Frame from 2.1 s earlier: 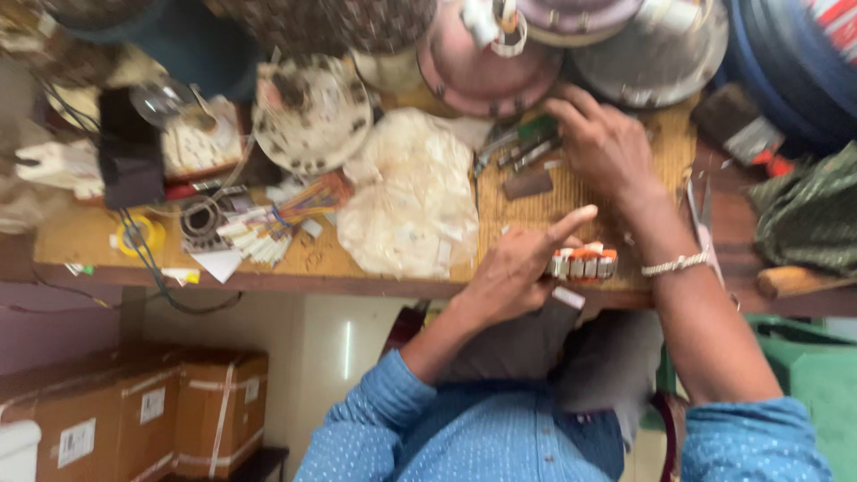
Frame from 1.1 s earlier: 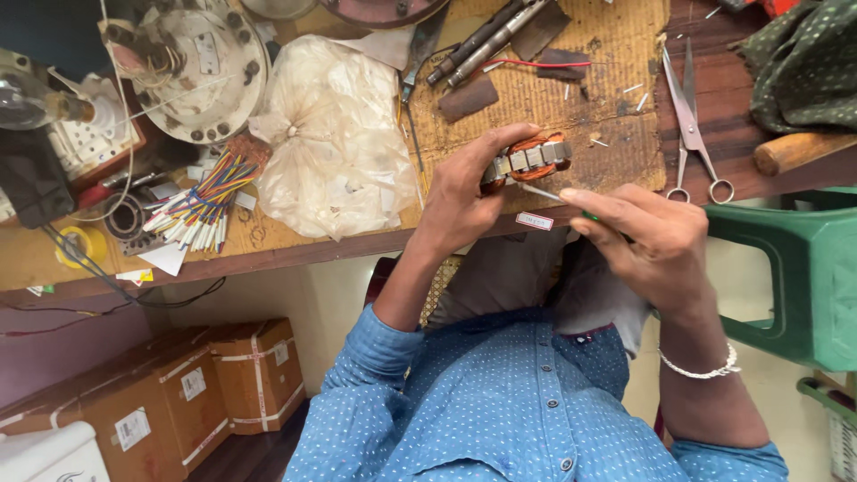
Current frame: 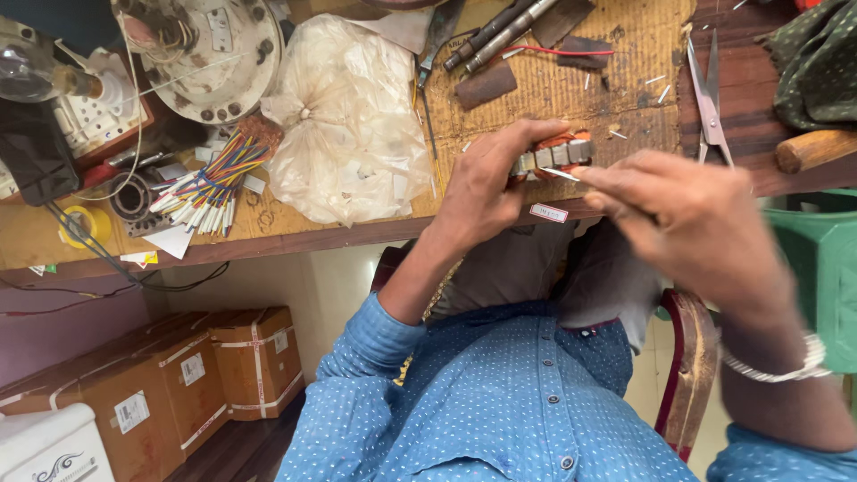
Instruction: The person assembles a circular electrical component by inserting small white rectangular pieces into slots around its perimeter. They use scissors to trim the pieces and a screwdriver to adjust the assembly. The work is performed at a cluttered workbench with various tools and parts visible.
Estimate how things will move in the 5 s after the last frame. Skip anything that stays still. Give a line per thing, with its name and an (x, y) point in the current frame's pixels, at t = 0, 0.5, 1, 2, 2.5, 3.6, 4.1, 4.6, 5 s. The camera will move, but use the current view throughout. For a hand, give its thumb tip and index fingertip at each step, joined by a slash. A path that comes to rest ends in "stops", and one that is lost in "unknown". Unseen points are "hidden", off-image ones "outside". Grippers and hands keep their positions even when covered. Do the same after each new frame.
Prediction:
copper-wound circular stator: (553, 157) (556, 162) (557, 145) (555, 141) (543, 134) (531, 146) (540, 155) stops
green-handled screwdriver: (589, 185) (593, 163) (628, 85) (641, 112) stops
left hand: (545, 177)/(561, 123) (544, 183)/(575, 131) (528, 169)/(569, 104) (533, 161)/(540, 70) (540, 161)/(517, 57) (533, 187)/(512, 104) (370, 205)/(361, 182) (350, 187)/(332, 158) (349, 189)/(342, 152)
right hand: (595, 201)/(581, 174) (645, 176)/(610, 154) (613, 128)/(616, 107) (602, 179)/(572, 157) (661, 202)/(633, 201) (608, 186)/(590, 187) (632, 174)/(621, 181) (703, 199)/(690, 204) (717, 198)/(698, 205)

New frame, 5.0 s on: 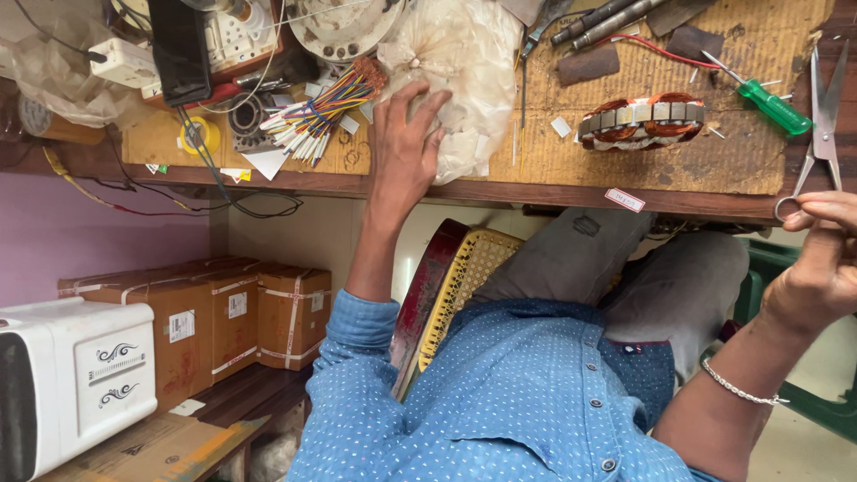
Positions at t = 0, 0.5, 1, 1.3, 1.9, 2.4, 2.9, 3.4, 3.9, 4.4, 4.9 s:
metal scissors: (823, 139) (823, 139) (823, 139) (823, 139) outside (635, 278) (638, 273) (671, 264) outside outside outside
small white insulation piece: hidden hidden (437, 112) (493, 167) (600, 220) (641, 226) (638, 226) (643, 201) (625, 210) (629, 236) (625, 254)
left hand: (441, 136)/(446, 97) (435, 117)/(438, 102) (440, 114)/(429, 107) (500, 163)/(488, 164) (590, 217)/(598, 206) (634, 219)/(642, 211) (634, 217)/(639, 211) (633, 192)/(637, 188) (608, 213)/(608, 207) (612, 236)/(613, 229) (617, 254)/(625, 245)
right hand: (825, 222)/(801, 225) (838, 222)/(817, 222) (803, 219)/(852, 204) (818, 232)/outside (768, 280)/(805, 249) (605, 363)/(587, 305) (604, 355)/(595, 307) (647, 330)/(634, 297) outside (630, 237)/(641, 220) (642, 260)/(647, 247)

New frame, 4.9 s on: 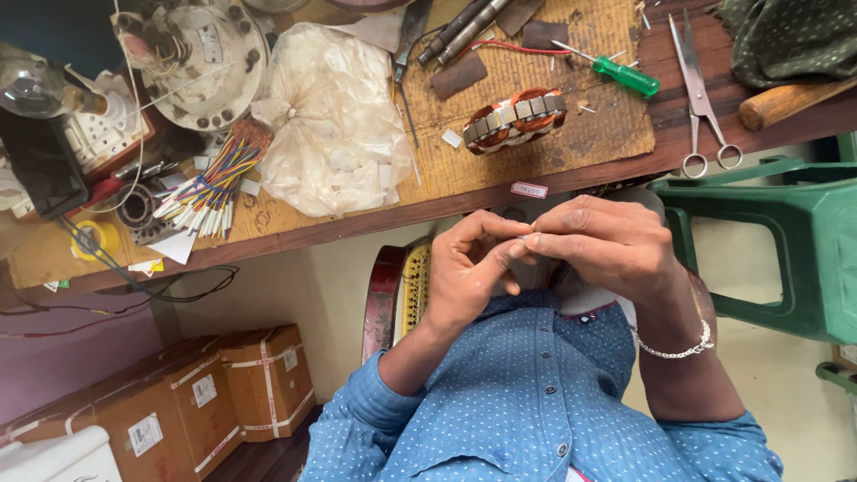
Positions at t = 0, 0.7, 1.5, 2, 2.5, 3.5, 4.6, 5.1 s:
small white insulation piece: (525, 241) (522, 219) (550, 212) (530, 234) (521, 240) (527, 236) (508, 267) (510, 264)
left hand: (521, 241)/(527, 230) (515, 225)/(510, 215) (539, 223)/(537, 207) (524, 238)/(523, 224) (513, 242)/(511, 238) (519, 242)/(513, 229) (513, 272)/(513, 261) (509, 263)/(499, 261)
right hand: (538, 244)/(535, 232) (525, 219)/(524, 204) (553, 210)/(568, 189) (535, 224)/(539, 223) (529, 235)/(532, 233) (523, 237)/(532, 221) (529, 265)/(524, 269) (523, 260)/(516, 260)

